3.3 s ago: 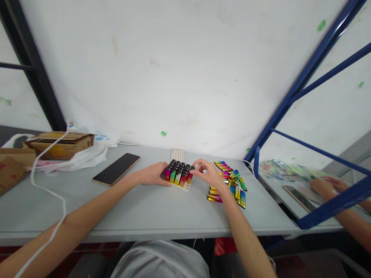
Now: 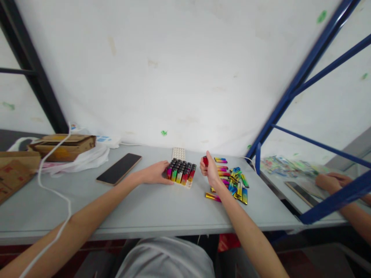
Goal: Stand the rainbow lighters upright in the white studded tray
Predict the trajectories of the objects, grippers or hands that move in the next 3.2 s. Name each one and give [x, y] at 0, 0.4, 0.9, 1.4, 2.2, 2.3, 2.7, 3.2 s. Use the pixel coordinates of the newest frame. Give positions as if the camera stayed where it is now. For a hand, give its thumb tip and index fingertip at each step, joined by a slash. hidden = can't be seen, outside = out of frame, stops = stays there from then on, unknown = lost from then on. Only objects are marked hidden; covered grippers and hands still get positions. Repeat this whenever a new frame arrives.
red and gold rainbow lighter: [205, 162] [204, 163] [198, 169] [193, 171] stops
gold and purple rainbow lighter: [221, 160] [221, 160] [221, 160] [221, 160] [221, 160] [221, 160] [218, 161] [206, 151]
right hand: [205, 151]/[204, 165] [203, 154]/[203, 167] [195, 162]/[196, 164] [190, 172]/[193, 170] [225, 157]/[223, 154] [226, 158]/[223, 154] [220, 162]/[217, 162] [207, 150]/[206, 149]

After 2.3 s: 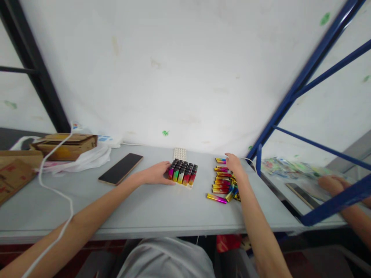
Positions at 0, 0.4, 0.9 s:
gold and purple rainbow lighter: [221, 161] [220, 161] [209, 151]
right hand: [227, 158]/[224, 154] [221, 162]/[218, 162] [208, 150]/[207, 149]

